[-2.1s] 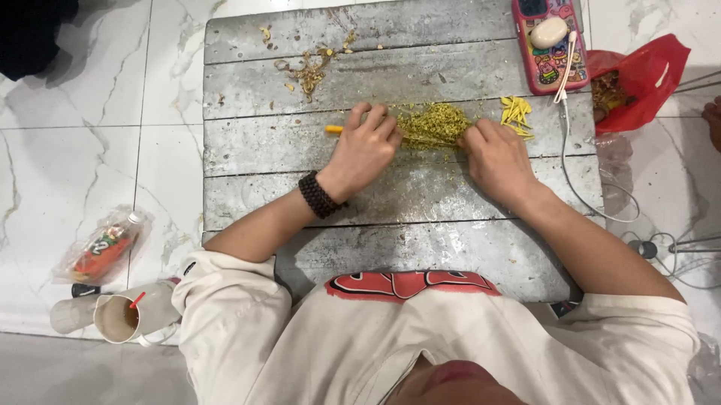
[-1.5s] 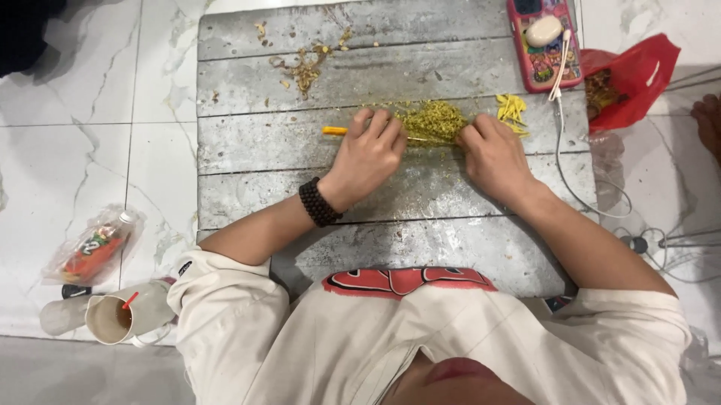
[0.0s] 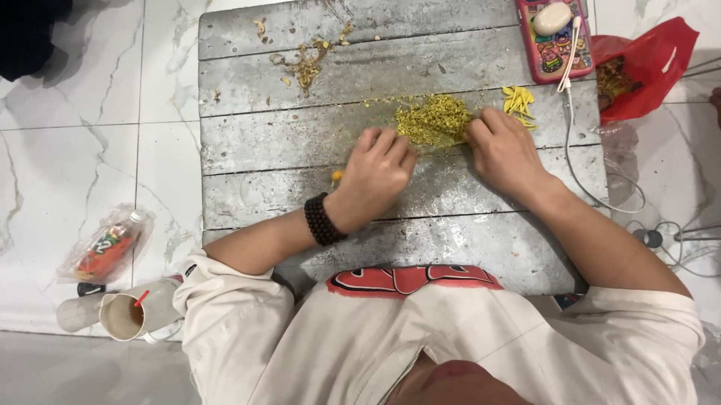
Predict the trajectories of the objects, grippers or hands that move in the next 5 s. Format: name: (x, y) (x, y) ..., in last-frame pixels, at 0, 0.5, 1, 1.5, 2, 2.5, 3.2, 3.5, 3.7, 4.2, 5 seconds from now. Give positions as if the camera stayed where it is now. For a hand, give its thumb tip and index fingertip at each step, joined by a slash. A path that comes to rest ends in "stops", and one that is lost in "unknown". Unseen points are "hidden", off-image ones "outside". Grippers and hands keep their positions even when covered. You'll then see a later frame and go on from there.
yellow-handled knife: (410, 155) (405, 139) (403, 142) (402, 138) (398, 134) (401, 130) (400, 147) (400, 133) (399, 133) (403, 131) (402, 128)
left hand: (406, 152)/(407, 153) (400, 139)/(403, 137) (403, 141)/(404, 141) (396, 132)/(401, 133) (397, 131)/(396, 128) (399, 127)/(396, 126) (376, 149)/(374, 144) (376, 126)/(373, 126) (371, 126)/(373, 128) (377, 126)/(383, 120) (377, 124)/(386, 122)

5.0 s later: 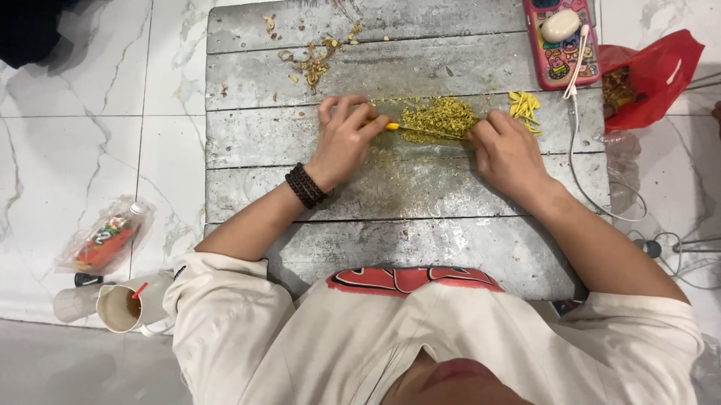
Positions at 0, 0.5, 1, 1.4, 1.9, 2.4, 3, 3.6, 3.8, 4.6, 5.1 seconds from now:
yellow-handled knife: (406, 128) (407, 126) (406, 129) (411, 123) (414, 120) (414, 116) (411, 121) (410, 119) (410, 117) (419, 120) (422, 112)
left hand: (380, 123)/(389, 121) (379, 118)/(391, 117) (385, 124)/(389, 121) (381, 118)/(396, 112) (383, 109)/(398, 110) (394, 108)/(400, 109) (392, 113)/(395, 115) (393, 112)/(396, 109) (393, 112)/(396, 108) (400, 113)/(405, 113) (413, 121)/(419, 122)
right hand: (469, 132)/(479, 137) (473, 132)/(480, 142) (469, 135)/(482, 140) (468, 130)/(484, 136) (471, 129)/(483, 134) (473, 125)/(489, 130) (469, 135)/(488, 138) (462, 140)/(467, 133) (470, 132)/(477, 129) (445, 151)/(445, 119) (432, 157)/(436, 112)

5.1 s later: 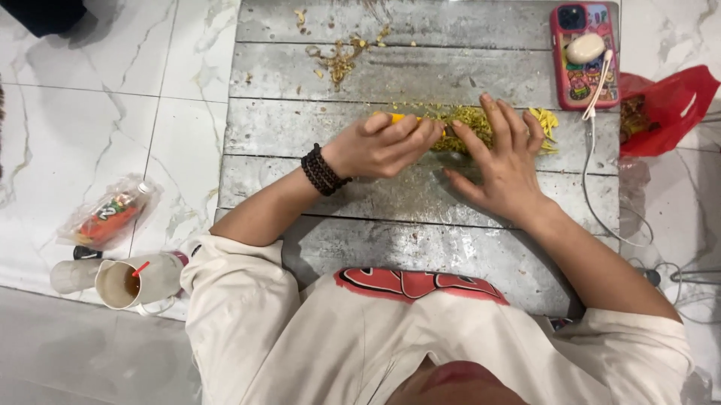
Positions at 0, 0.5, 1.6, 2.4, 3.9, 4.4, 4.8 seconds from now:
yellow-handled knife: (442, 121) (408, 100) (408, 107) (412, 136) (412, 99) (425, 130) (423, 130)
left hand: (432, 130)/(438, 131) (387, 93)/(391, 96) (383, 99)/(388, 98) (386, 135)/(389, 137) (391, 102)/(396, 94) (408, 128)/(408, 117) (407, 132)/(400, 122)
right hand: (445, 167)/(454, 123) (456, 164)/(468, 125) (460, 156)/(464, 128) (451, 160)/(456, 122) (513, 173)/(478, 130) (527, 128)/(514, 130) (497, 139)/(498, 134)

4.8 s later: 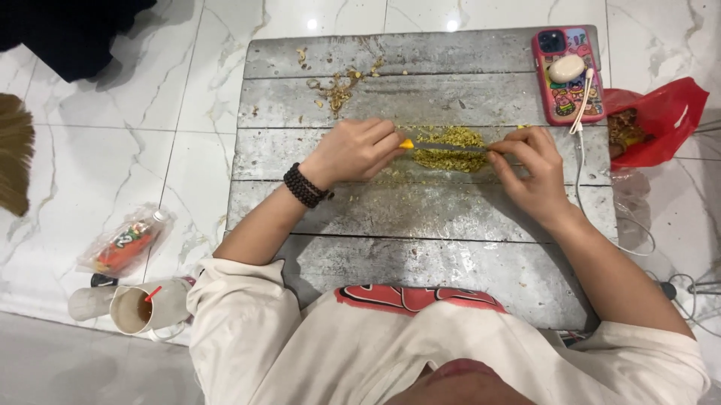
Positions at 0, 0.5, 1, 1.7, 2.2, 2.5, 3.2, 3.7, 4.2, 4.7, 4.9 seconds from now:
left hand: (403, 147)/(396, 139) (400, 144)/(394, 138) (404, 136)/(404, 135) (399, 142)/(401, 141) (400, 141)/(408, 137) (404, 143)/(410, 138) (404, 143)/(414, 141) (405, 140)/(419, 134) (403, 138)/(420, 134) (405, 138)/(419, 136) (402, 140)/(414, 139)
right hand: (492, 152)/(492, 147) (472, 163)/(477, 160) (473, 164)/(477, 163) (476, 162)/(479, 160) (476, 161)/(481, 159) (476, 161)/(481, 160) (476, 162)/(484, 160) stops

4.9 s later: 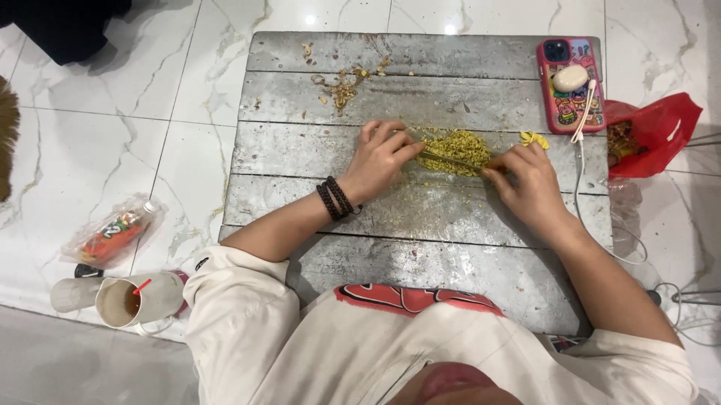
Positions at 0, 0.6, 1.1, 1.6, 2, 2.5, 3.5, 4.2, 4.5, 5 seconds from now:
yellow-handled knife: (425, 155) (426, 161) (425, 161) (424, 160) (425, 159) (427, 161) (436, 164) (432, 159) (431, 162) (436, 149)
left hand: (409, 146)/(421, 146) (409, 160)/(409, 160) (415, 156)/(411, 158) (416, 155)/(413, 156) (409, 152)/(412, 151) (409, 154)/(412, 155) (361, 376)/(428, 369) (398, 334)/(412, 342) (402, 168)/(418, 147) (418, 132)/(420, 135)
right hand: (485, 173)/(492, 169) (482, 176)/(490, 174) (482, 174)/(488, 174) (479, 176)/(488, 177) (481, 180)/(487, 176) (486, 176)/(493, 176) (496, 184)/(501, 184) (490, 177)/(501, 178) (488, 178)/(499, 178) (483, 177)/(497, 177)

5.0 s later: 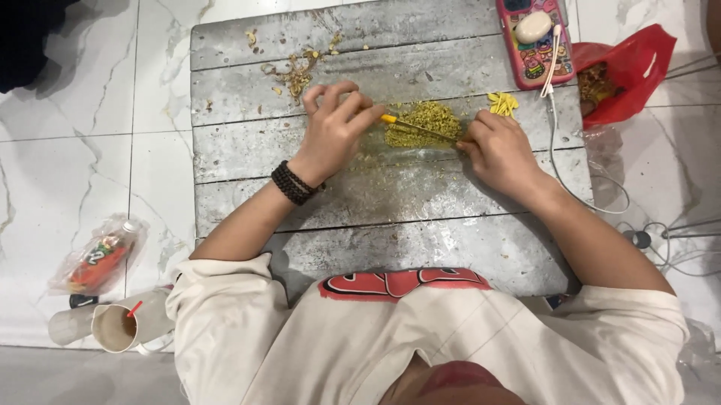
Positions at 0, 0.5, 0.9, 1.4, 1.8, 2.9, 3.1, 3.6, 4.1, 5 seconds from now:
yellow-handled knife: (402, 123) (399, 126) (396, 131) (393, 129) (399, 136) (390, 132) (393, 133) (391, 128) (389, 141) (387, 136)
left hand: (379, 109)/(382, 111) (373, 116)/(379, 117) (373, 127)/(375, 127) (332, 93)/(337, 101) (385, 150)/(401, 128) (409, 227)/(437, 236) (374, 133)/(381, 121) (377, 124)/(372, 121) (374, 138)/(363, 138) (372, 131)/(367, 131)
right hand: (457, 144)/(471, 142) (459, 145)/(471, 144) (456, 143)/(472, 144) (457, 147)/(467, 149) (460, 151)/(464, 146) (456, 146)/(458, 144) (457, 148)/(459, 147) (457, 146)/(458, 146) (457, 144)/(458, 142) (448, 150)/(453, 148)

